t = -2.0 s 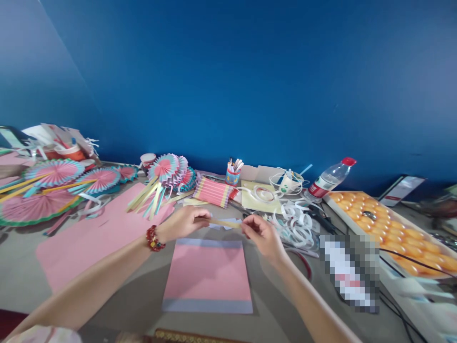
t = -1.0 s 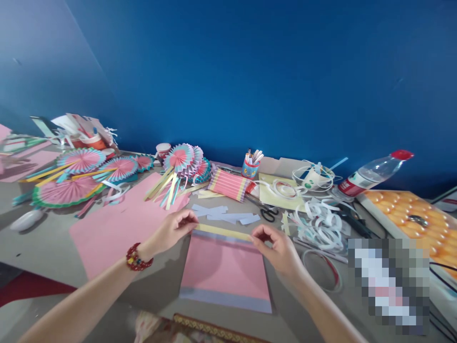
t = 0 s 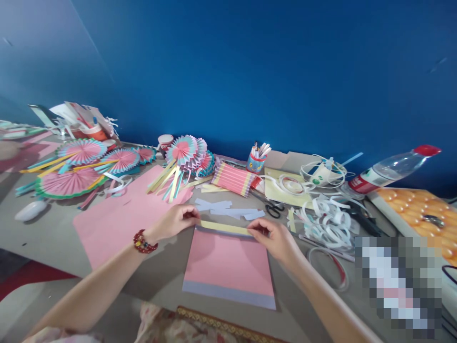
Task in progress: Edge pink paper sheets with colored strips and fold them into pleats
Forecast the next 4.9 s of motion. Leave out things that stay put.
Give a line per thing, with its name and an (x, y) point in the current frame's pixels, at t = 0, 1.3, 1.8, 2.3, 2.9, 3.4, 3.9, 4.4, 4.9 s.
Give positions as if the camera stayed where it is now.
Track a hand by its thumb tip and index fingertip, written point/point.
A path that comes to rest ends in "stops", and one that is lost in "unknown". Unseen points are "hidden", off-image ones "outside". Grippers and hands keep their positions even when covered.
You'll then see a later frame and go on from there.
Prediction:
long yellow paper strip: (224, 229) (223, 236) (223, 244) (222, 230) stops
left hand: (201, 219)/(199, 222) (196, 226)/(199, 225) (193, 230)/(196, 231) (196, 221)/(199, 221) (195, 224)/(198, 224) stops
right hand: (251, 230)/(249, 232) (251, 235)/(247, 237) (251, 247)/(245, 247) (250, 231)/(246, 233) (248, 232)/(244, 236) stops

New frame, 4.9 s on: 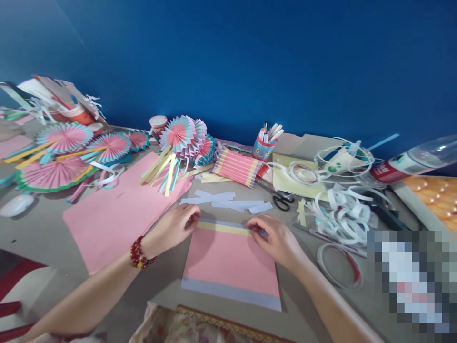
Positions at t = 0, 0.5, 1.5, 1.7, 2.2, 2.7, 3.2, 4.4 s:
long yellow paper strip: (222, 228) (223, 229) (223, 229) (222, 229) (227, 232) (230, 233) (227, 232) (228, 229)
left hand: (192, 221)/(199, 219) (195, 219)/(201, 219) (193, 220)/(200, 219) (191, 220)/(197, 214) (200, 244)/(210, 237) (210, 250)/(219, 230) (197, 248)/(206, 232) (199, 246)/(206, 222)
right hand: (255, 231)/(249, 229) (255, 232)/(248, 228) (257, 233)/(249, 229) (256, 234)/(249, 230) (258, 234)/(249, 230) (260, 234)/(252, 233) (260, 236)/(249, 236) (209, 179)/(209, 176)

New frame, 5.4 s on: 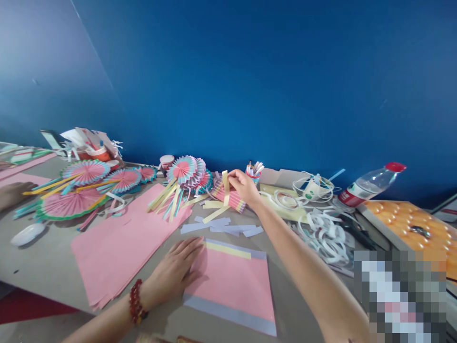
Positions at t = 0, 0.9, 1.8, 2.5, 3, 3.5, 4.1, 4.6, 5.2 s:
long yellow paper strip: (226, 185) (244, 305) (223, 293) (215, 297) stops
left hand: (201, 273)/(207, 247) (227, 280)/(218, 284) (196, 277)/(191, 284) (190, 282)/(188, 286) stops
right hand: (230, 177)/(226, 180) (234, 291)/(231, 288) (250, 293)/(244, 294) (240, 297)/(239, 301) (239, 298)/(238, 301) (241, 299)/(238, 300) stops

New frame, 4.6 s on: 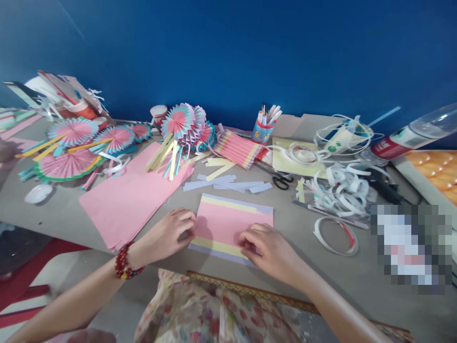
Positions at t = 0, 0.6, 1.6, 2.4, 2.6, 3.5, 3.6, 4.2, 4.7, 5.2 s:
long yellow paper strip: (218, 247) (218, 247) (219, 247) (200, 245) (195, 244) (232, 248) stops
yellow paper strip: hidden hidden (218, 162) (218, 162) (218, 162) (218, 162) (218, 162) (218, 162) (217, 163) (194, 163)
left hand: (195, 233)/(192, 237) (194, 232)/(191, 236) (193, 269)/(207, 253) (237, 308)/(250, 268) (237, 305)/(251, 268) (234, 227)/(246, 217) (222, 189)/(226, 186) (207, 165)/(211, 160) (198, 162)/(206, 160) (197, 157)/(196, 156)
right hand: (245, 249)/(242, 247) (245, 248)/(242, 246) (246, 248)/(243, 247) (256, 230)/(250, 230) (269, 230)/(264, 231) (265, 220)/(260, 221) (266, 219)/(260, 220) stops

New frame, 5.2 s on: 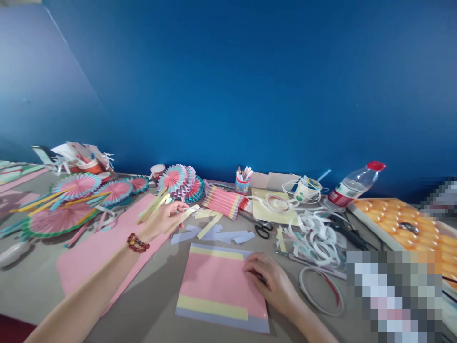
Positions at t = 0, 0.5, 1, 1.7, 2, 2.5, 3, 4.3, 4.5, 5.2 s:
yellow paper strip: (183, 214) (226, 235) (253, 296) (257, 270) (262, 285) (236, 217) (232, 226) stops
short yellow paper strip: (281, 239) (281, 239) (281, 239) (281, 239) (281, 239) (280, 237) (280, 236) (224, 260) (219, 277) (235, 263)
left hand: (186, 210)/(186, 208) (219, 253)/(231, 252) (234, 293)/(245, 285) (236, 280)/(245, 262) (229, 288)/(240, 266) (228, 285)/(240, 268) (228, 287)/(240, 266) (226, 264)/(217, 270) (224, 274)/(216, 277) (228, 262)/(225, 270)
right hand: (249, 270)/(245, 274) (258, 271)/(250, 253) (263, 301)/(253, 284) (262, 266)/(264, 269) (265, 281)/(260, 282) (241, 209)/(237, 202) (280, 232)/(283, 235) (235, 265)/(224, 245) (234, 269)/(227, 269) (244, 260)/(243, 264)

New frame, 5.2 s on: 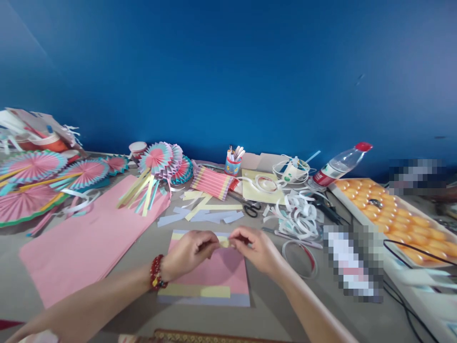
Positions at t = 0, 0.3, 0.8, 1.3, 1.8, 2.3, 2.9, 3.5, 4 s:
short yellow paper strip: (224, 243) (237, 235) stops
left hand: (217, 242)/(215, 250) (219, 253)/(226, 245) stops
right hand: (234, 239)/(232, 243) (244, 232)/(244, 233) (239, 236)/(240, 238) (240, 236)/(241, 238) (240, 237)/(242, 241) (239, 236)/(242, 241) (239, 236)/(241, 241) (243, 238)/(241, 239) (246, 238)/(243, 238)

